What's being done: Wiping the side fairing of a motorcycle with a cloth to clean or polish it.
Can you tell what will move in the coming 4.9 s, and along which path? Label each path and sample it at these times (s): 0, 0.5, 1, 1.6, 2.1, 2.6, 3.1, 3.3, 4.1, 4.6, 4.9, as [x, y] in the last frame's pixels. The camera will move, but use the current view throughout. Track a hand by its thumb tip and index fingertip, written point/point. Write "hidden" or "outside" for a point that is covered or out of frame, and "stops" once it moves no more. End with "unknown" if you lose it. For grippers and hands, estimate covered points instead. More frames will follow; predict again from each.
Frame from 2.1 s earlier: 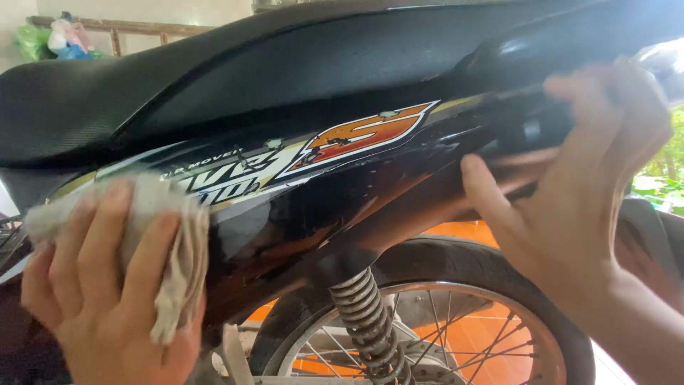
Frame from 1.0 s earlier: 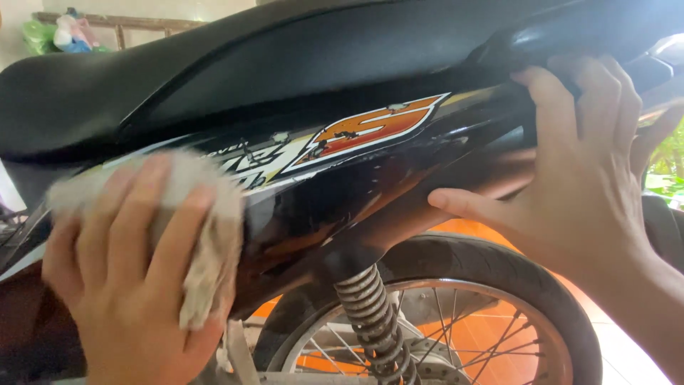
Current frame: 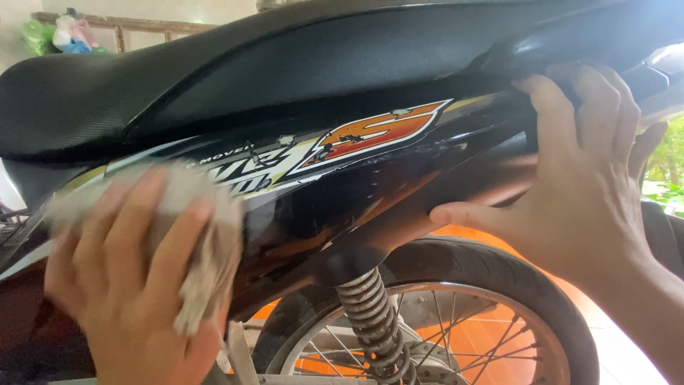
beige cleaning cloth: [158, 222] [142, 224] [161, 207] [152, 245] [186, 210] [185, 213] [189, 211] [220, 190] [181, 210] [146, 270] [147, 264]
left hand: [224, 293]/[203, 205] [199, 243]/[182, 216] [214, 199]/[204, 179] [203, 275]/[190, 231] [238, 258]/[231, 195] [241, 286]/[227, 196] [234, 266]/[236, 195] [264, 233]/[272, 166] [235, 241]/[230, 197] [213, 296]/[186, 254] [213, 282]/[187, 251]
right hand: [430, 226]/[516, 85] [426, 223]/[513, 86] [424, 221]/[511, 85] [425, 219]/[511, 85] [426, 223]/[517, 87] [427, 224]/[519, 88] [429, 222]/[519, 87] [425, 225]/[512, 94] [436, 230]/[517, 99] [412, 246]/[466, 119] [411, 245]/[460, 118]

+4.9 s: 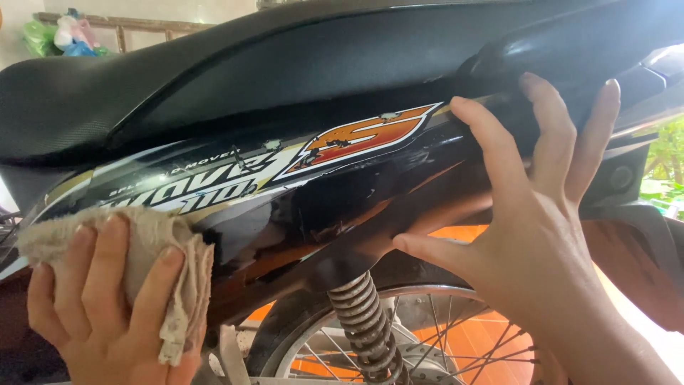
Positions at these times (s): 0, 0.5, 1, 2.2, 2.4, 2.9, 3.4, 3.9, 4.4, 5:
beige cleaning cloth: [130, 265] [127, 274] [180, 201] [158, 210] [141, 263] [155, 218] [119, 277] [193, 212] [208, 262] [174, 268]
left hand: [200, 283]/[173, 252] [193, 304]/[164, 254] [238, 232]/[234, 179] [198, 235]/[204, 195] [208, 311]/[188, 244] [202, 251]/[200, 201] [192, 305]/[161, 259] [246, 262]/[250, 192] [267, 296]/[276, 243] [252, 310]/[229, 239]

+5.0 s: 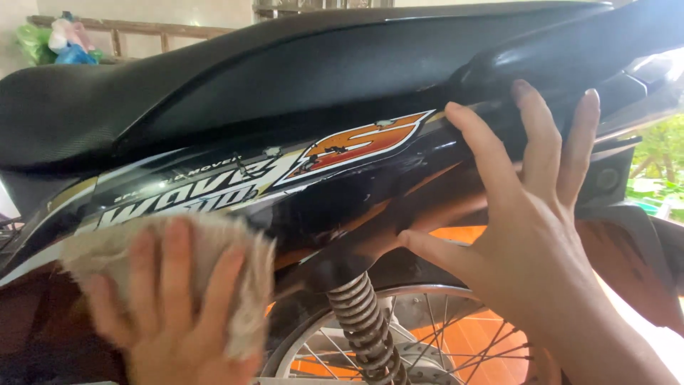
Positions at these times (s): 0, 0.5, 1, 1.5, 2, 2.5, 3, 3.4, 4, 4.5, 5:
beige cleaning cloth: [180, 273] [150, 267] [184, 233] [135, 238] [175, 282] [227, 238] [252, 223] [244, 209] [140, 241] [230, 207] [111, 237]
left hand: [256, 313]/[233, 244] [230, 321]/[193, 238] [236, 289]/[232, 216] [190, 240]/[170, 216] [261, 311]/[228, 255] [291, 290]/[292, 212] [309, 271]/[315, 201] [292, 259]/[305, 182] [203, 244]/[172, 219] [283, 257]/[287, 178] [154, 243]/[160, 202]
right hand: [409, 240]/[449, 118] [475, 179]/[487, 126] [473, 186]/[490, 131] [384, 243]/[451, 117] [391, 239]/[450, 117] [397, 237]/[453, 114] [393, 243]/[456, 113] [394, 242]/[454, 113] [394, 248]/[452, 120] [397, 249]/[453, 121] [407, 247]/[457, 120]

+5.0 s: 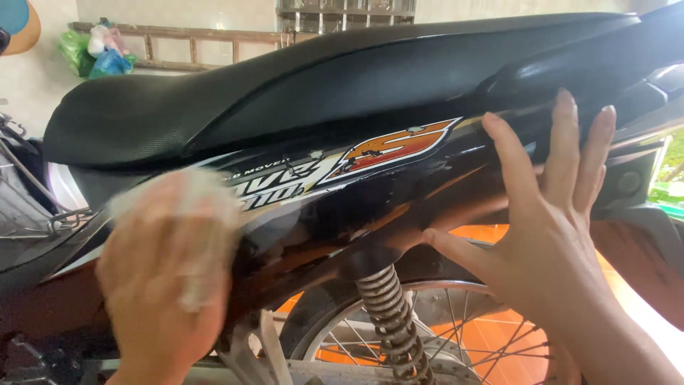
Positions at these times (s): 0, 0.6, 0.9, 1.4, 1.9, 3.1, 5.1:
beige cleaning cloth: [180, 222] [304, 194] [421, 165] [411, 195] [422, 171] [367, 268] [570, 158]
left hand: [212, 229]/[218, 193] [331, 219]/[325, 162] [459, 272]/[437, 138] [415, 203]/[415, 189] [492, 266]/[486, 216] [349, 190]/[313, 232] [215, 197]/[201, 165]
right hand: [432, 239]/[483, 122] [387, 237]/[362, 211] [450, 199]/[454, 105] [480, 164]/[403, 156] [618, 109]/[414, 131] [400, 212]/[351, 200] [521, 172]/[581, 114]

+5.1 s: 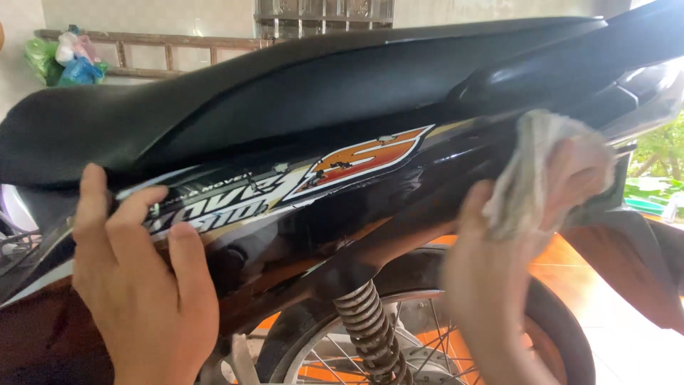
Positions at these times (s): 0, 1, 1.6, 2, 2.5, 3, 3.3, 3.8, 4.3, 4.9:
beige cleaning cloth: [545, 173] [544, 189] [596, 160] [573, 168] [586, 174] [527, 198] [593, 165] [506, 208] [520, 200] [607, 161]
left hand: [172, 228]/[156, 194] [169, 233]/[150, 199] [170, 237]/[153, 200] [169, 238]/[151, 202] [167, 240]/[146, 204] [164, 239]/[146, 203] [162, 242]/[145, 204] [193, 236]/[193, 177] stops
right hand: [498, 187]/[554, 129] [549, 184]/[604, 123] [527, 188]/[552, 168] [502, 194]/[521, 164] [516, 197]/[526, 178] [469, 217]/[533, 149] [521, 193]/[550, 161] [452, 225]/[506, 182] [457, 226]/[508, 187] [554, 190]/[553, 199]

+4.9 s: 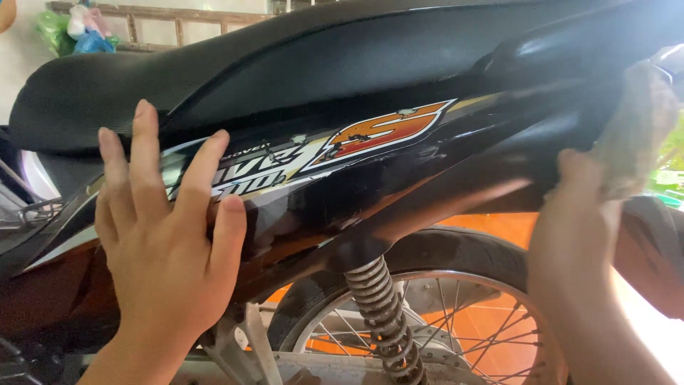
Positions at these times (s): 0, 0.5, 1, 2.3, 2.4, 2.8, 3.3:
beige cleaning cloth: [636, 130] [642, 138] [646, 129] [626, 133] [563, 150] [542, 163] [512, 180]
right hand: [578, 160]/[576, 171] [584, 149]/[597, 138] [582, 145]/[586, 135] [550, 155]/[556, 143] [498, 175]/[516, 163] [489, 170]/[534, 120] [447, 217]/[487, 129]

